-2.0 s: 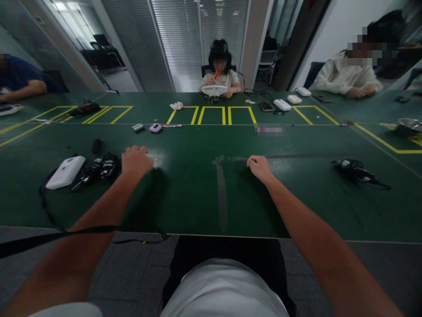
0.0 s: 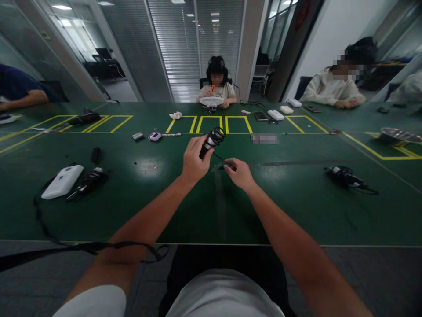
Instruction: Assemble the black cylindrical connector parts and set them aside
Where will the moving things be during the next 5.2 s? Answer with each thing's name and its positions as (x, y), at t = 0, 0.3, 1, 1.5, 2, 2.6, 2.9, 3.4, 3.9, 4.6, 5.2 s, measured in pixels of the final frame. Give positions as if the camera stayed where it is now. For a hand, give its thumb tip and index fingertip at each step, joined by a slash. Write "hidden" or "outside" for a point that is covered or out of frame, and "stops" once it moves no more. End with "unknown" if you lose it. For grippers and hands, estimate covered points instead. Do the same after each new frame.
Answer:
black coiled cable with cylindrical connector: (211, 142) (225, 161) (225, 166) (223, 169) (222, 171) (223, 174) (223, 173) (223, 176) (228, 185) (227, 175) (214, 163)
left hand: (212, 150)/(209, 137) (223, 168)/(222, 158) (220, 173)/(222, 163) (220, 175)/(222, 165) (220, 177)/(222, 167) (221, 180)/(221, 171) (221, 182)/(221, 165) (222, 183)/(225, 173) (226, 192)/(231, 182) (225, 182)/(228, 166) (216, 170)/(212, 152)
right hand: (225, 166)/(224, 162) (242, 158)/(239, 155) (235, 164)/(233, 155) (232, 168)/(228, 159) (230, 174)/(225, 164) (228, 177)/(222, 169) (228, 178)/(221, 168) (226, 173)/(222, 169) (229, 171)/(224, 170) (232, 168)/(228, 167) (224, 172)/(223, 175)

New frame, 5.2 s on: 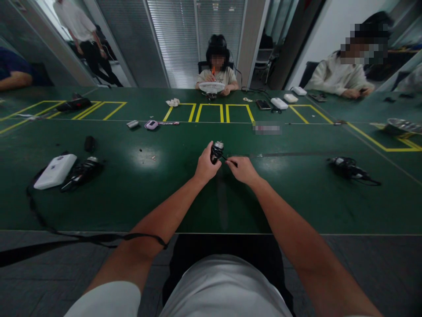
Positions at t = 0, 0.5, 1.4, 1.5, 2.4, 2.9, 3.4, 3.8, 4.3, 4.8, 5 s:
black coiled cable with cylindrical connector: (217, 152) (220, 154) (222, 158) (223, 158) (223, 158) (223, 160) (222, 159) (224, 157) (222, 158) (224, 159) (227, 163)
left hand: (218, 160)/(214, 141) (217, 162)/(219, 144) (226, 162)/(226, 152) (225, 160)/(225, 152) (222, 157)/(225, 152) (221, 157)/(225, 154) (220, 155)/(223, 154) (220, 152)/(222, 150) (220, 151)/(220, 149) (216, 149)/(216, 150) (220, 150)/(219, 153)
right hand: (227, 162)/(225, 165) (223, 161)/(224, 159) (231, 159)/(227, 152) (235, 156)/(232, 150) (228, 158)/(225, 154) (226, 160)/(224, 157) (225, 161)/(223, 156) (227, 153)/(223, 151) (225, 150)/(221, 150) (228, 150)/(226, 151) (231, 149)/(229, 152)

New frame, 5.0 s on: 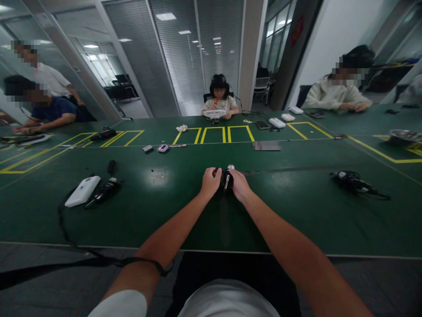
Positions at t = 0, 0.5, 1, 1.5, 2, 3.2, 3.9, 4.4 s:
black coiled cable with cylindrical connector: (226, 180) (245, 177) (241, 180) (240, 181) (239, 181) (241, 173) stops
left hand: (219, 169)/(219, 171) (171, 163)/(170, 165) (157, 171)/(156, 167) (147, 173)/(145, 169) (153, 172)/(152, 171) (207, 165)/(208, 163) (217, 178)/(219, 177) (217, 179)/(218, 177)
right hand: (229, 167)/(227, 170) (243, 164)/(242, 169) (238, 168)/(238, 172) (236, 169)/(236, 173) (235, 169)/(235, 174) (238, 176)/(236, 169) (233, 180)/(230, 172) (236, 180)/(234, 170)

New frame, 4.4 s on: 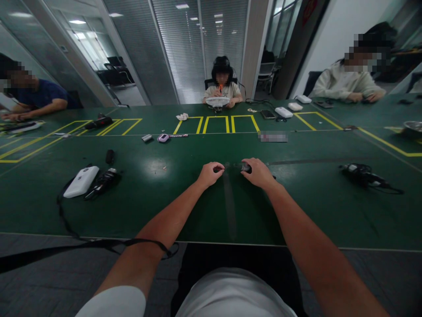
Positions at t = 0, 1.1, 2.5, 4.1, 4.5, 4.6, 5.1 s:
black coiled cable with cylindrical connector: (246, 167) (238, 173) (238, 174) (340, 170) (338, 169) stops
right hand: (242, 172)/(241, 162) (236, 177)/(233, 170) (234, 176)/(232, 172) (329, 164)/(335, 166) (329, 161)/(339, 163) stops

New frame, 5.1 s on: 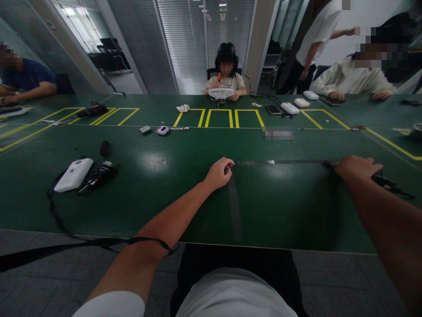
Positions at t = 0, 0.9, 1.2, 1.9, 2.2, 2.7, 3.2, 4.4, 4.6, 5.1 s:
black coiled cable with cylindrical connector: (347, 170) (365, 178) stops
black coiled cable with cylindrical connector: (99, 177) (99, 177) (99, 177) (99, 177) (99, 177) (99, 177) (107, 172) (243, 158) (239, 163) (237, 167)
left hand: (230, 169)/(234, 166) (224, 170)/(232, 165) (222, 170)/(231, 165) (223, 169)/(232, 165) (222, 169)/(231, 165) (200, 157)/(205, 149) (118, 174)/(100, 172) (239, 164)/(236, 150) (236, 168)/(234, 154) (234, 173)/(235, 160)
right hand: (339, 163)/(348, 164) (246, 161)/(243, 165) (243, 172)/(239, 176) (245, 171)/(241, 177) (245, 171)/(240, 176) (245, 171)/(241, 177) (246, 172)/(241, 177) (256, 155)/(250, 152) (249, 160)/(242, 156) (238, 171)/(237, 163)

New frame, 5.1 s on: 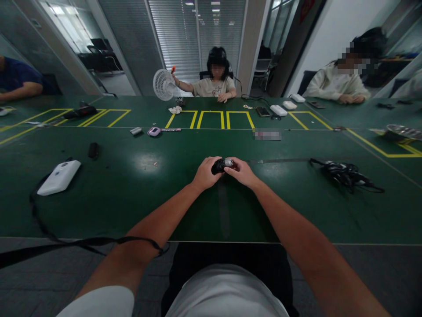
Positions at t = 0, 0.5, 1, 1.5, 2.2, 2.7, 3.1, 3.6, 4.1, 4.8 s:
left hand: (221, 172)/(222, 159) (222, 172)/(224, 161) (221, 169)/(220, 157) (220, 168)/(219, 156) (218, 166)/(216, 155) (219, 167)/(214, 156) (220, 167)/(216, 158) (221, 167)/(217, 159) stops

